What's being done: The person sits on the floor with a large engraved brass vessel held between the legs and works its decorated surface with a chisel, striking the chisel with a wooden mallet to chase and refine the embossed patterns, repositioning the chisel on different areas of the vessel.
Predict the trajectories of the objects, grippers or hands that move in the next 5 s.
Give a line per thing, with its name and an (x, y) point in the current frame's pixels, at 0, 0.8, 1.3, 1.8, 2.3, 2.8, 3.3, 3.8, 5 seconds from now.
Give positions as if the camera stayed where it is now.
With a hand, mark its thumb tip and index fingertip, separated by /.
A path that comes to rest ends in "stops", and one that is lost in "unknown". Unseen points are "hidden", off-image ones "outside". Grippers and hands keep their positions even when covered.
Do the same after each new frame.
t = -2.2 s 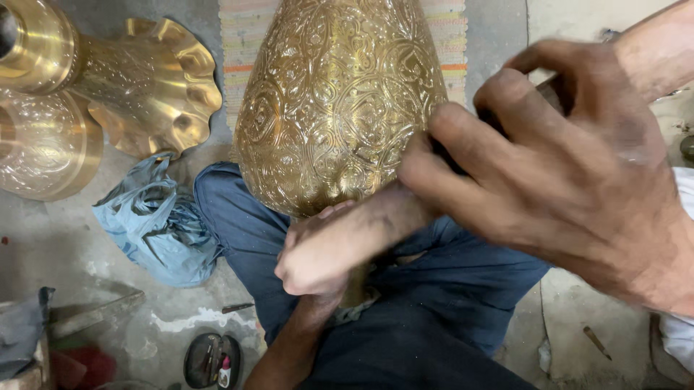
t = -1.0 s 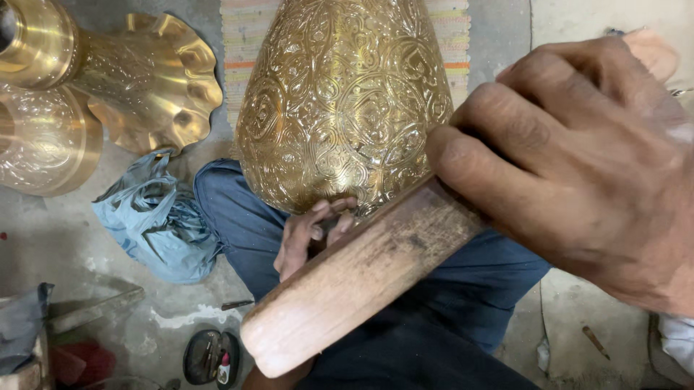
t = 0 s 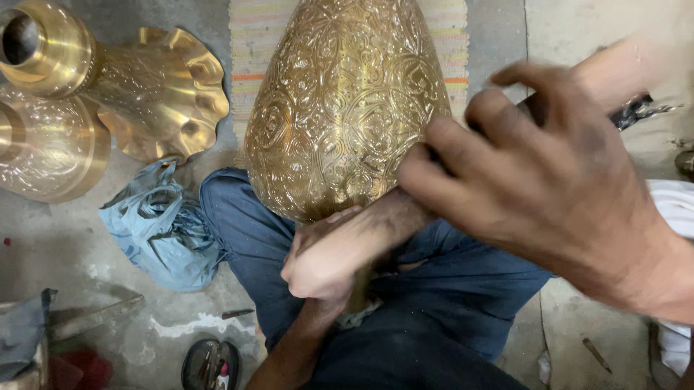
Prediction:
wooden mallet stick: (466, 168) (480, 117) (467, 114) (480, 115) (475, 114) (478, 109) (495, 97) (474, 116) (474, 124)
small metal chisel: hidden (313, 150) (374, 138) (374, 143) (373, 142) (373, 142) (373, 140) (369, 145) (370, 147)
left hand: (349, 240)/(344, 217) (327, 160)/(307, 131) (372, 164)/(375, 131) (370, 166)/(372, 134) (370, 165)/(370, 132) (368, 166)/(367, 134) (368, 164)/(367, 132) (369, 164)/(368, 131) (369, 166)/(363, 142)
right hand: (451, 172)/(431, 153) (479, 123)/(496, 103) (470, 135)/(478, 95) (475, 123)/(499, 94) (474, 121)/(488, 95) (481, 131)/(490, 98) (473, 119)/(495, 96) (478, 122)/(496, 93) (473, 134)/(486, 102)

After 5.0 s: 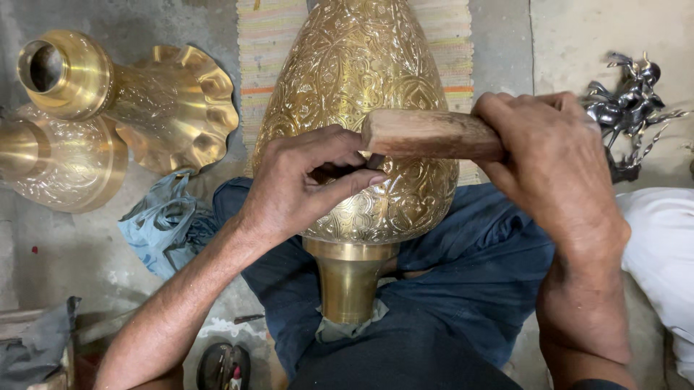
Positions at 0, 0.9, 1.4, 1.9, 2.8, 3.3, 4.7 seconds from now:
wooden mallet stick: (477, 138) (507, 93) (481, 124) (503, 91) (520, 128) (532, 125) (586, 102)
small metal chisel: (374, 161) (378, 154) (377, 154) (381, 152) (388, 156) (390, 159) (377, 143)
left hand: (373, 180)/(367, 156) (373, 178)/(373, 149) (372, 178)/(370, 147) (373, 176)/(374, 145) (377, 180)/(385, 141) (377, 184)/(389, 145) (371, 171)/(377, 136)
right hand: (477, 147)/(488, 117) (472, 136)/(501, 108) (473, 138)/(493, 117) (465, 137)/(485, 118) (487, 145)/(499, 128) (479, 146)/(500, 126) (496, 98)/(508, 102)

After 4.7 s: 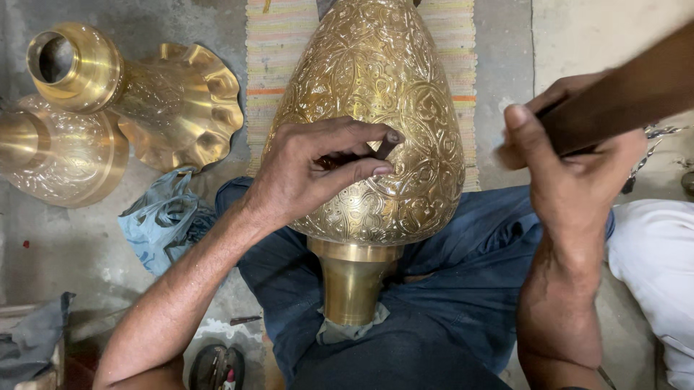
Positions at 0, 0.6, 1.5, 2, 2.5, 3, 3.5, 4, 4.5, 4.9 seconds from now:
wooden mallet stick: (591, 114) (561, 100) (496, 141) (519, 134) (483, 160) (582, 118) (570, 107) (550, 107) (510, 127) (564, 101)
left hand: (379, 174)/(386, 139) (382, 170)/(389, 135) (382, 170)/(394, 136) (385, 171)/(400, 137) (386, 174)/(397, 140) (380, 168)/(391, 134) (383, 166)/(395, 133) (384, 164)/(392, 128) stops
right hand: (504, 107)/(516, 112) (488, 140)/(506, 125) (490, 152)/(501, 135) (496, 146)/(506, 131) (495, 157)/(506, 144) (504, 145)/(514, 149) (497, 149)/(516, 140) (496, 140)/(522, 132) (501, 140)/(510, 131) (492, 140)/(507, 128)

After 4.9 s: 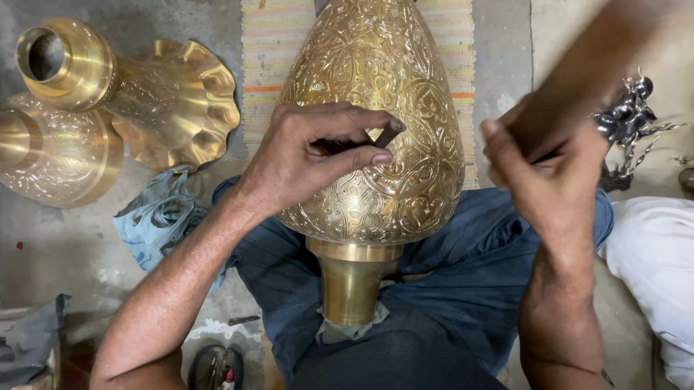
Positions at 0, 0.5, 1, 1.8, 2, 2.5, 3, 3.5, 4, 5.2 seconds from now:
wooden mallet stick: (564, 97) (589, 100) (487, 130) (492, 129) (480, 126) (493, 83) (494, 76) (489, 66) (484, 82) (486, 96)
small metal chisel: (387, 134) (387, 131) (386, 136) (384, 130) (360, 124) (370, 139) (370, 134) (371, 132) (371, 133) (369, 137)
left hand: (381, 160)/(388, 126) (380, 158)/(385, 123) (378, 159)/(387, 125) (375, 155)/(384, 120) (369, 151)/(367, 121) (375, 160)/(367, 126) (375, 160)/(369, 124) (375, 159)/(368, 129) (375, 159)/(371, 128) (376, 157)/(374, 121)
right hand: (491, 137)/(507, 125) (506, 114)/(535, 114) (483, 129)/(509, 116) (485, 144)/(503, 126) (485, 145)/(497, 118) (488, 93)/(495, 66) (479, 109)/(491, 77) (479, 107)/(506, 76) (473, 104)/(504, 71) (482, 113)/(493, 74)

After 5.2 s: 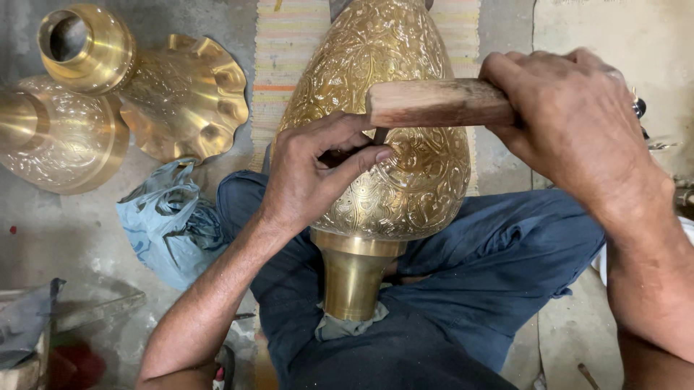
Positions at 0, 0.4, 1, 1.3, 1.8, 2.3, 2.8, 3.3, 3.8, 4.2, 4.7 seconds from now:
wooden mallet stick: (493, 103) (497, 79) (489, 103) (499, 78) (492, 81) (486, 110) (482, 106) (490, 87) (481, 102) (490, 83) (486, 83)
left hand: (386, 155)/(386, 120) (381, 153)/(377, 120) (382, 156)/(379, 123) (380, 157)/(378, 123) (379, 158)/(374, 125) (377, 158)/(375, 125) (378, 160)/(372, 132) (376, 159)/(371, 126) (375, 161)/(369, 127) (373, 162)/(362, 129) (372, 163)/(362, 127)

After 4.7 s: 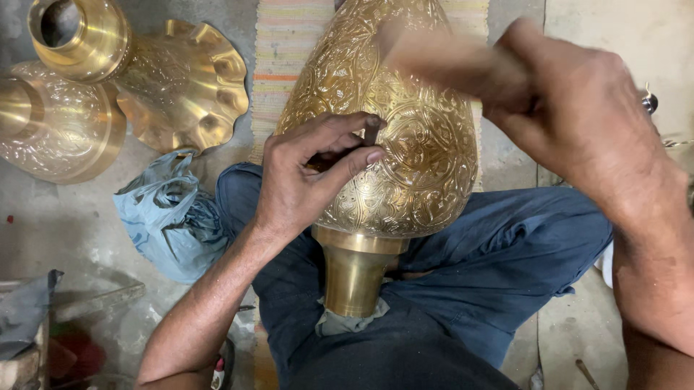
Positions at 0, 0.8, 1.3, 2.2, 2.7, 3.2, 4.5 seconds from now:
wooden mallet stick: (497, 76) (498, 98) (503, 99) (499, 105) (500, 100) (502, 87) (490, 121)
small metal chisel: (371, 131) (368, 139) (371, 137) (372, 138) (371, 138) (372, 131) (341, 146)
left hand: (376, 158)/(366, 120) (372, 159)/(361, 124) (376, 155)/(364, 119) (375, 157)/(364, 121) (375, 158)/(366, 124) (375, 159)/(366, 122) (354, 156)/(335, 128)
right hand: (488, 106)/(512, 68) (493, 113)/(509, 81) (492, 115)/(509, 77) (487, 118)/(502, 86) (490, 114)/(505, 80) (490, 119)/(505, 83) (493, 138)/(500, 113)

